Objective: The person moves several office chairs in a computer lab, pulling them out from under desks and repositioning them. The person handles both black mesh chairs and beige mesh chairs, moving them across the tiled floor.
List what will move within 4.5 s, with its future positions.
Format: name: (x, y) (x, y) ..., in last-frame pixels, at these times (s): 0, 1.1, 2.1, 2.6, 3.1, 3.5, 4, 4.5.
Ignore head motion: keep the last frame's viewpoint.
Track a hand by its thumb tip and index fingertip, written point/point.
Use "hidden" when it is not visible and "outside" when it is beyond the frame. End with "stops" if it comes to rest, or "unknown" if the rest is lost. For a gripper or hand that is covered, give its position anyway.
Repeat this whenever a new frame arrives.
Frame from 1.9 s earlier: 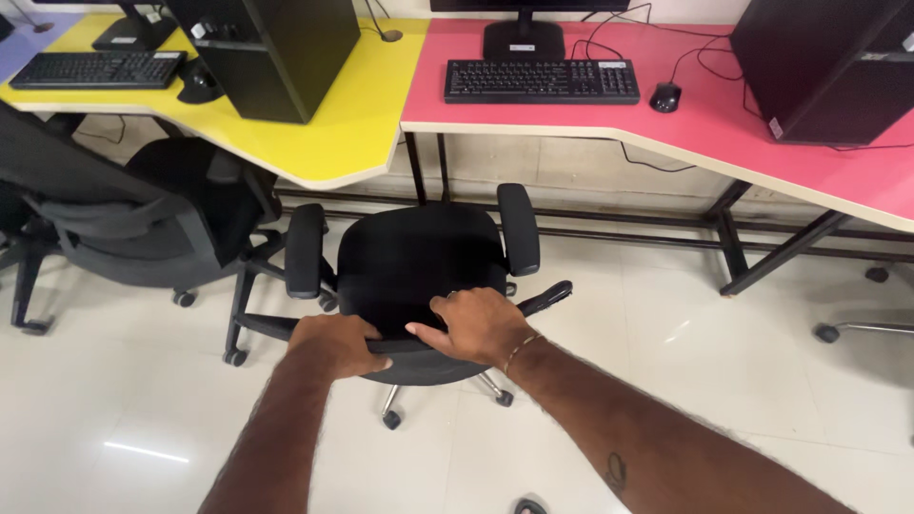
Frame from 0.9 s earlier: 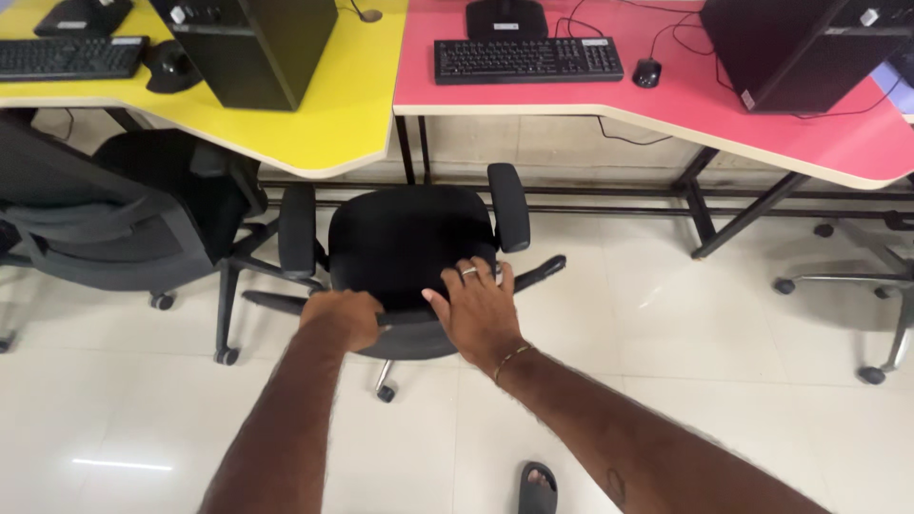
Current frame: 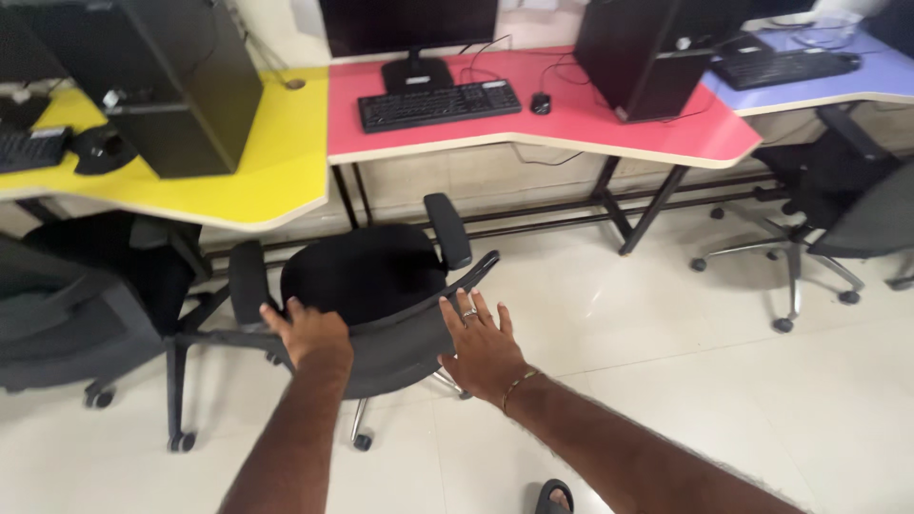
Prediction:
black office chair with plain back: (843, 193) (843, 193) (843, 193) (843, 193) (843, 193) (838, 203) (823, 212) (833, 238)
left hand: (331, 337)/(327, 327) (787, 339)/(790, 282) outside outside outside (892, 153)/(881, 127) outside/(878, 138) outside/(878, 174)
right hand: (441, 358)/(445, 298) (819, 351)/(838, 293) outside outside outside outside outside outside

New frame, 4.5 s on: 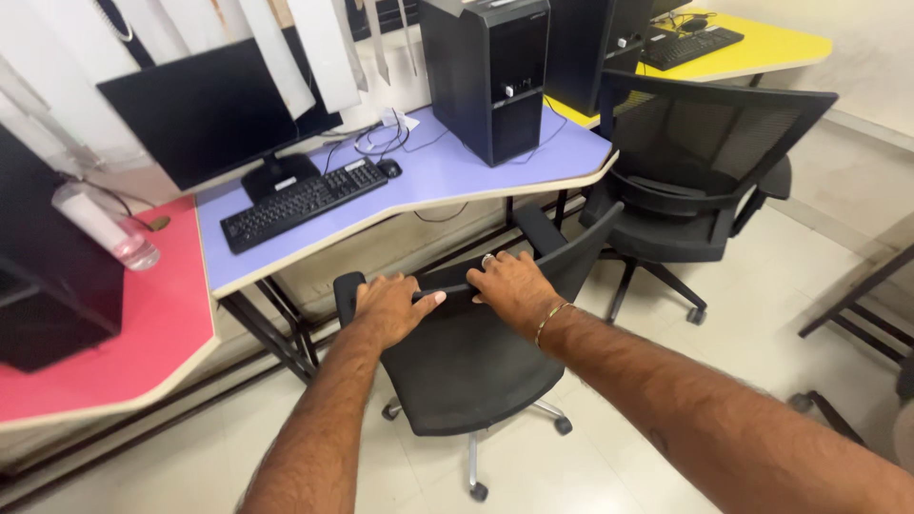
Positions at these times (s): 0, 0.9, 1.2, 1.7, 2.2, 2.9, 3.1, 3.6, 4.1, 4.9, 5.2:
black office chair with plain back: (471, 343) (466, 495) (461, 508) (444, 512) outside outside outside outside outside outside outside
left hand: (443, 299)/(416, 302) (388, 472)/(355, 454) (380, 509)/(339, 491) outside outside outside outside outside outside outside outside
right hand: (476, 302)/(482, 286) (432, 497)/(446, 464) outside/(435, 492) outside/(459, 493) outside outside outside outside outside outside outside

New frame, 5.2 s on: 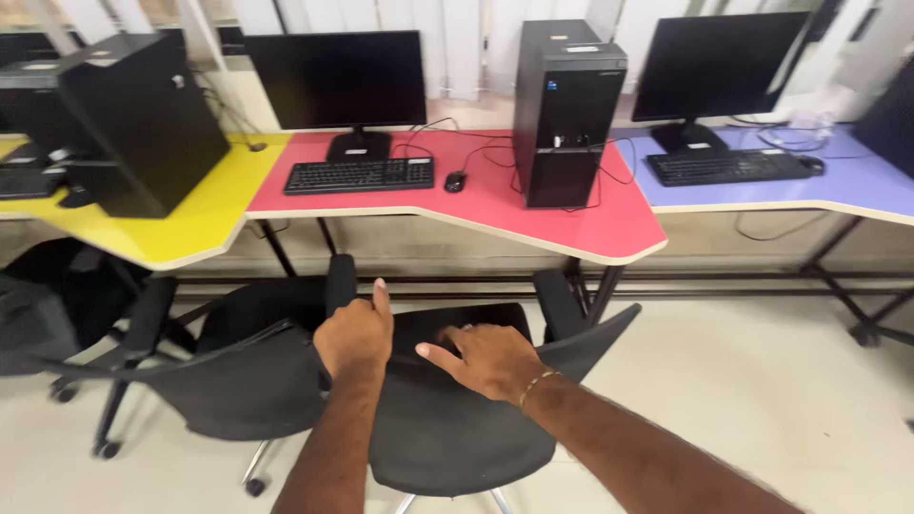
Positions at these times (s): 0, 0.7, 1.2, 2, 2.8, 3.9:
black office chair with plain back: (460, 403) (439, 362) (435, 330) (431, 357) (439, 380) hidden
left hand: (380, 286)/(373, 323) (382, 255)/(379, 293) (395, 258)/(396, 292) (403, 253)/(391, 279) (620, 362)/(622, 305) outside
right hand: (423, 352)/(448, 341) (427, 317)/(443, 276) (440, 293)/(453, 264) (450, 287)/(482, 259) (612, 462)/(659, 386) outside

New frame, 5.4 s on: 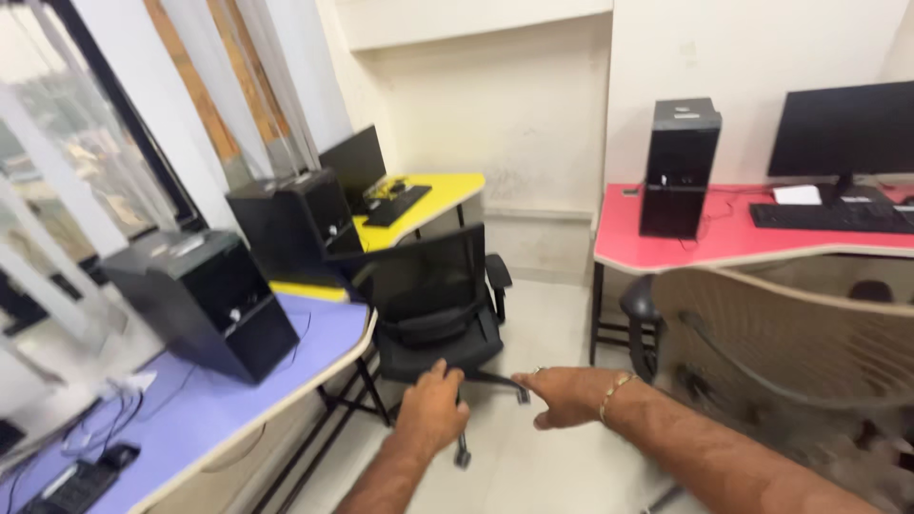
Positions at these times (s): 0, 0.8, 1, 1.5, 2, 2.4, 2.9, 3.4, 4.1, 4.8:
black mesh chair with lumbar support: (431, 307) (431, 307) (431, 307) (436, 289) (433, 296) (448, 301) (485, 319) (517, 344) (510, 406) outside
left hand: (458, 396)/(452, 365) (446, 307)/(435, 284) (435, 278)/(423, 255) (408, 279)/(404, 260) (423, 285)/(416, 271) (429, 294)/(415, 276) (476, 303)/(457, 288) (471, 324)/(469, 317) (457, 396)/(459, 382) outside
right hand: (541, 427)/(513, 374) (510, 316)/(488, 291) (485, 286)/(461, 257) (454, 271)/(448, 235) (465, 270)/(457, 246) (471, 276)/(465, 255) (507, 284)/(504, 271) (499, 320)/(504, 311) (491, 367)/(489, 369) outside

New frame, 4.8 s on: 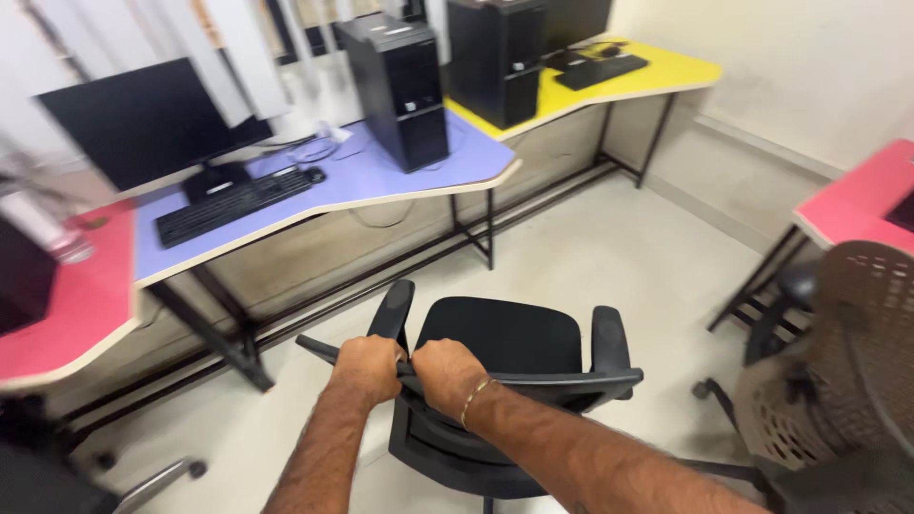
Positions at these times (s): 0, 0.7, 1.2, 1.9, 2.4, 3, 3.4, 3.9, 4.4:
black mesh chair with lumbar support: (486, 407) (369, 409) (279, 418) (174, 431) (180, 413) (169, 417) (199, 416) (212, 432) (212, 432)
left hand: (389, 382)/(398, 370) (281, 418)/(294, 391) (166, 457)/(188, 418) (53, 464)/(81, 429) (136, 398)/(143, 388) (125, 402)/(134, 393) (124, 403)/(137, 389) (293, 359)/(284, 291) (595, 346)/(618, 280)
right hand: (435, 381)/(432, 381) (338, 391)/(330, 389) (223, 411)/(217, 412) (115, 423)/(115, 416) (172, 377)/(168, 367) (146, 400)/(93, 344) (206, 401)/(131, 350) (406, 377)/(386, 307) (663, 355)/(667, 280)

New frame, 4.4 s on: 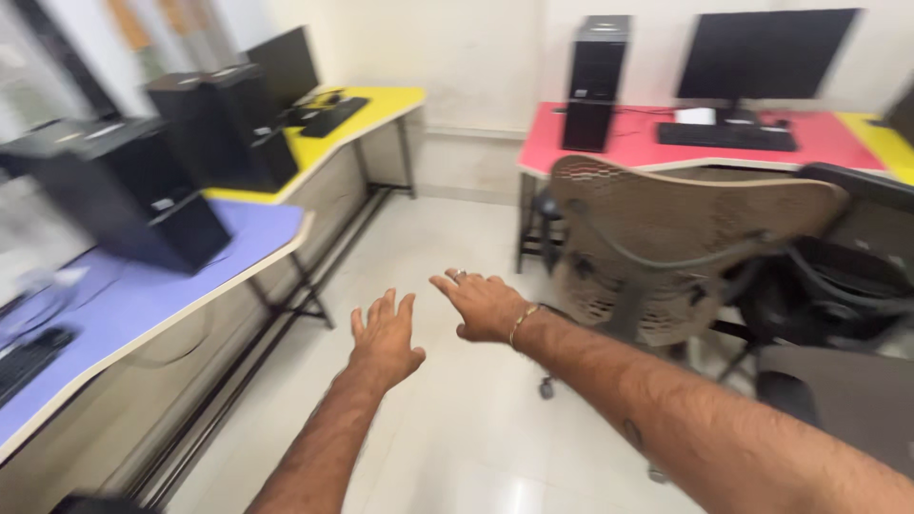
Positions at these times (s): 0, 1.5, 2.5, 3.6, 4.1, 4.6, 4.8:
beige mesh office chair: (664, 257) (636, 242) (593, 266) (473, 360) (456, 393) (475, 382) (476, 382)
left hand: (419, 357)/(406, 297) (606, 231)/(607, 223) (499, 259)/(500, 260) (396, 355)/(397, 347) (422, 400)/(415, 392) (460, 400)/(446, 391) (423, 420)/(415, 411)
right hand: (464, 332)/(435, 277) (625, 226)/(647, 226) (519, 271)/(535, 272) (442, 355)/(446, 354) (454, 400)/(464, 377) (498, 370)/(502, 351) (480, 381)/(475, 358)

